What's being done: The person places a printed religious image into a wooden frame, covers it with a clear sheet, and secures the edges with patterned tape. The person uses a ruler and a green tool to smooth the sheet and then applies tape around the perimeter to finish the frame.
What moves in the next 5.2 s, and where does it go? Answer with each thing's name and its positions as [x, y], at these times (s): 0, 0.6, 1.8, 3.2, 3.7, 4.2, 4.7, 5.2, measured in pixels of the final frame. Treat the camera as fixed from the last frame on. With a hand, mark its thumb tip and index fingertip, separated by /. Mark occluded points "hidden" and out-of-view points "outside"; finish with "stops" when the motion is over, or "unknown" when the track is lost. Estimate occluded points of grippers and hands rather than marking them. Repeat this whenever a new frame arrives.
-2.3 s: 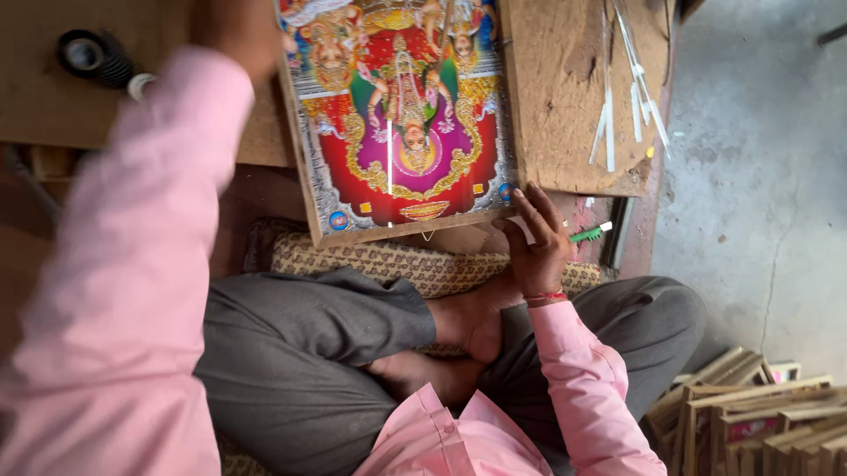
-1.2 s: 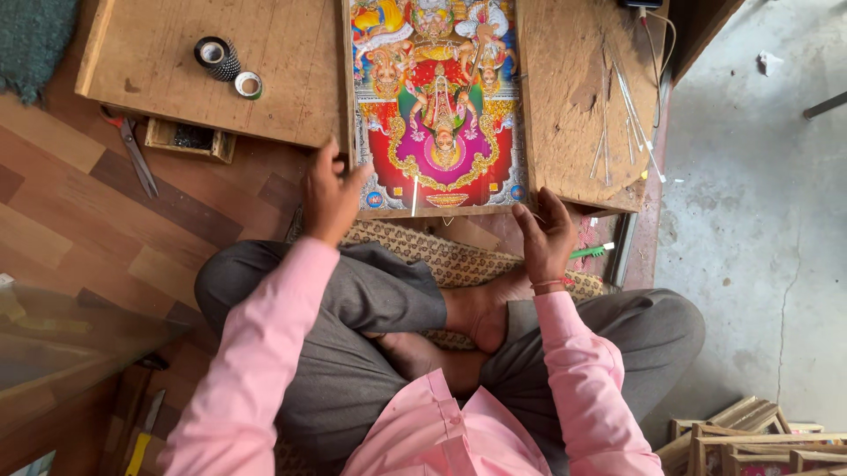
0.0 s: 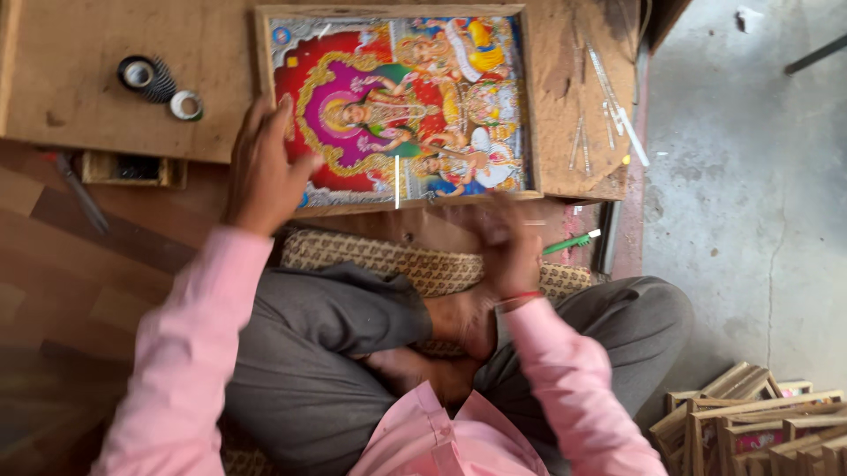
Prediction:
wooden framed religious picture: [400, 106] [396, 115] [399, 111] [404, 133] stops
black polka-dot tape roll: [146, 77] [146, 77] [146, 77] [183, 92] [409, 275] [420, 279] [290, 258] [250, 243]
left hand: [315, 159]/[286, 105] [287, 209]/[282, 189] [298, 212]/[281, 190] [182, 108]/[169, 93] [399, 296]/[401, 273] [438, 298]/[415, 276] [332, 264]/[306, 251] [285, 239]/[263, 227]
right hand: [482, 227]/[495, 195] [513, 208]/[528, 189] [516, 207]/[533, 190] [462, 254]/[470, 236] [432, 274]/[424, 248] [446, 273]/[443, 270] [542, 220]/[543, 223] [544, 211]/[542, 213]

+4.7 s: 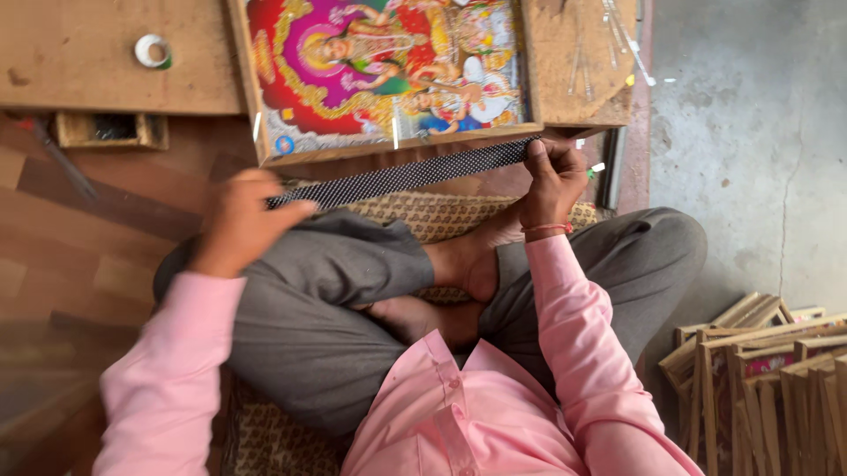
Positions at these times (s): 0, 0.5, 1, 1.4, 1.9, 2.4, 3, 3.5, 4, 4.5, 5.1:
black polka-dot tape roll: [262, 204] [218, 192] [218, 192] [218, 194] [227, 183] [225, 181] [234, 185] [228, 192] [237, 187] [237, 186] [256, 177]
left hand: [310, 208]/[281, 197] [257, 185]/[232, 174] [254, 187]/[240, 176] [257, 190]/[243, 177] [263, 181]/[244, 167] [260, 176]/[244, 165] [258, 175]/[251, 170] [253, 176]/[246, 169] [258, 169]/[253, 163] [259, 169]/[248, 160] [276, 177]/[248, 130]
right hand: [534, 146]/[535, 150] [536, 136]/[534, 138] [539, 130]/[537, 140] [540, 132]/[540, 141] [544, 129]/[543, 143] [544, 130]/[543, 143] [540, 129]/[542, 127] [504, 133]/[525, 116] [304, 205]/[279, 154] [475, 167]/[521, 121] [503, 132]/[517, 124]

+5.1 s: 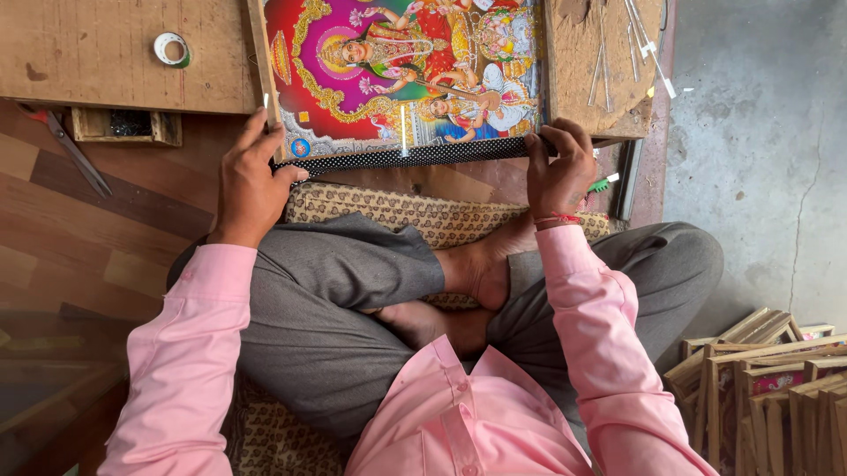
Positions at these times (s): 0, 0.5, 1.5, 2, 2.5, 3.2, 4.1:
black polka-dot tape roll: [283, 172] [734, 220] stops
left hand: [302, 173]/[279, 125] [302, 162]/[280, 113] [322, 161]/[283, 109] [323, 162]/[283, 111] [338, 157]/[285, 109] [326, 157]/[287, 102] [307, 144]/[288, 104]
right hand: [530, 138]/[544, 131] [524, 142]/[548, 115] [497, 154]/[526, 122] [395, 158]/[411, 79] [363, 162]/[385, 76] [339, 154]/[352, 71] [529, 142]/[543, 77]

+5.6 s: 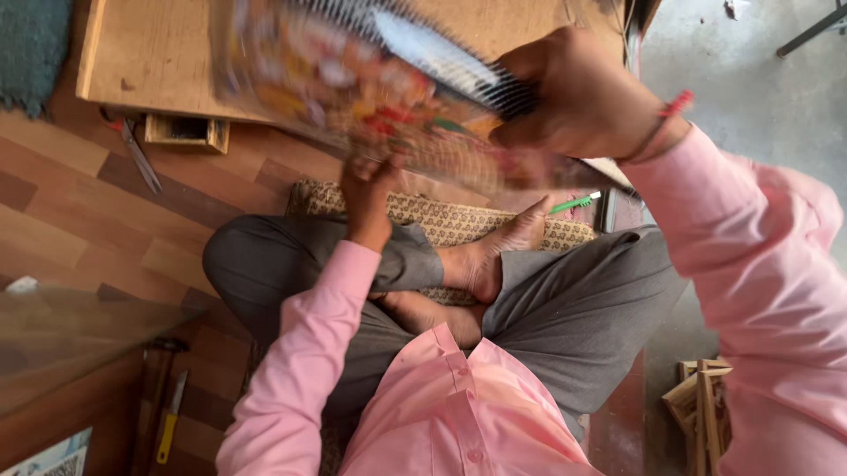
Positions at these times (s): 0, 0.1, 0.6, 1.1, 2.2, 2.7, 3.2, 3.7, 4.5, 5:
wooden framed religious picture: [390, 95] [406, 128] [438, 143] [459, 151] [451, 144] [445, 145] [440, 146] [436, 147] [443, 148] [457, 148]
left hand: [399, 158]/[379, 141] [413, 173]/[408, 166] [444, 179]/[445, 183] [460, 126]/[446, 104] [453, 106]/[436, 115] [363, 66]/[342, 52] [300, 108]/[302, 113] [296, 104]/[301, 118] [300, 104]/[302, 115] [298, 97]/[293, 86]
right hand: [506, 138]/[508, 115] [487, 135]/[477, 115] [492, 140]/[475, 129] [474, 151]/[474, 125] [461, 155]/[453, 127] unknown

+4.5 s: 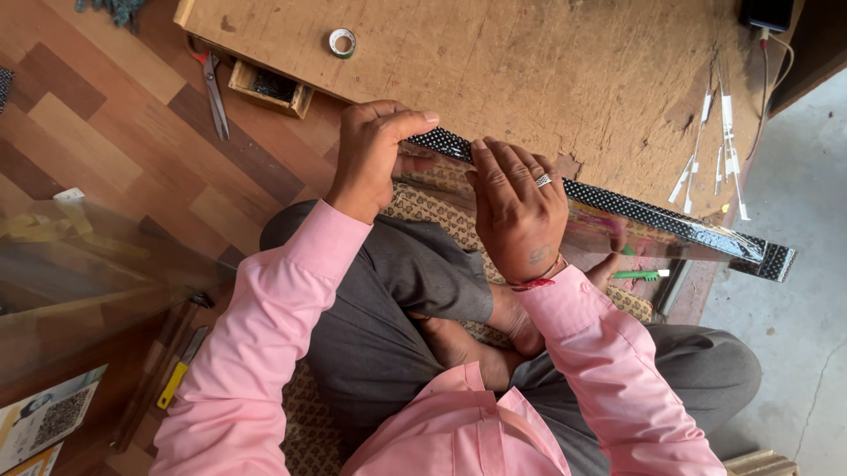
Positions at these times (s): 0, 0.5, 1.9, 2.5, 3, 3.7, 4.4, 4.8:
wooden framed religious picture: [562, 209] [573, 209] [569, 199] [552, 204] [550, 202] [567, 207] [571, 156] [573, 110]
black polka-dot tape roll: [773, 262] [773, 262] [797, 272] [846, 291] outside outside stops
left hand: [427, 115]/[424, 125] [435, 113]/[433, 98] [745, 274]/[756, 254] [617, 228]/[613, 209] [465, 166]/[466, 127] [462, 147]/[479, 118] [398, 100]/[367, 72] [475, 217]/[476, 219]
right hand: [474, 170]/[478, 142] [471, 173]/[485, 162] [763, 267]/[752, 257] [761, 261]/[779, 255] [724, 249]/[788, 236] [668, 242]/[716, 213] [711, 208]/[727, 188] [704, 157]/[690, 158]

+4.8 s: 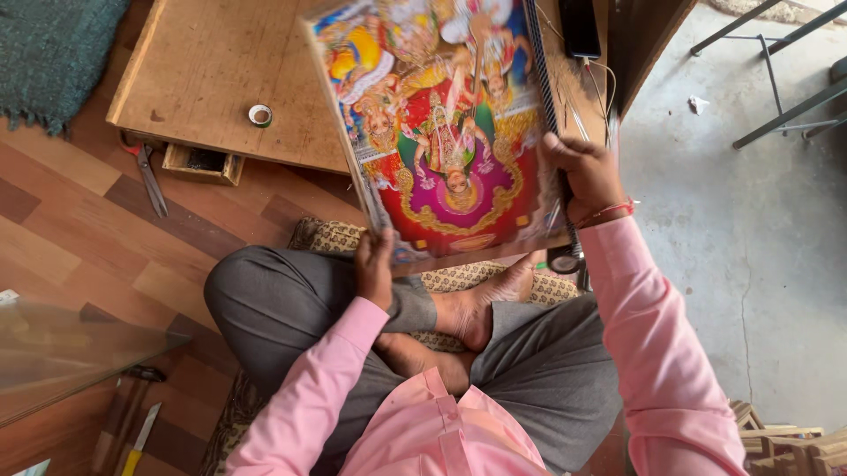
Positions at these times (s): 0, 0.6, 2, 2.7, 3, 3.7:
black polka-dot tape roll: [565, 258] [565, 258] [490, 235] [314, 197] [305, 192] [311, 189]
left hand: [389, 233]/[393, 237] [361, 178]/[362, 187] [485, 257]/[487, 247] [322, 210]/[302, 202] [313, 209]/[311, 189] [333, 196]/[328, 190]
right hand: [549, 139]/[542, 143] [507, 221]/[494, 223] [500, 208]/[491, 211] [501, 206]/[493, 209] [501, 220]/[503, 204] [493, 225]/[498, 220]

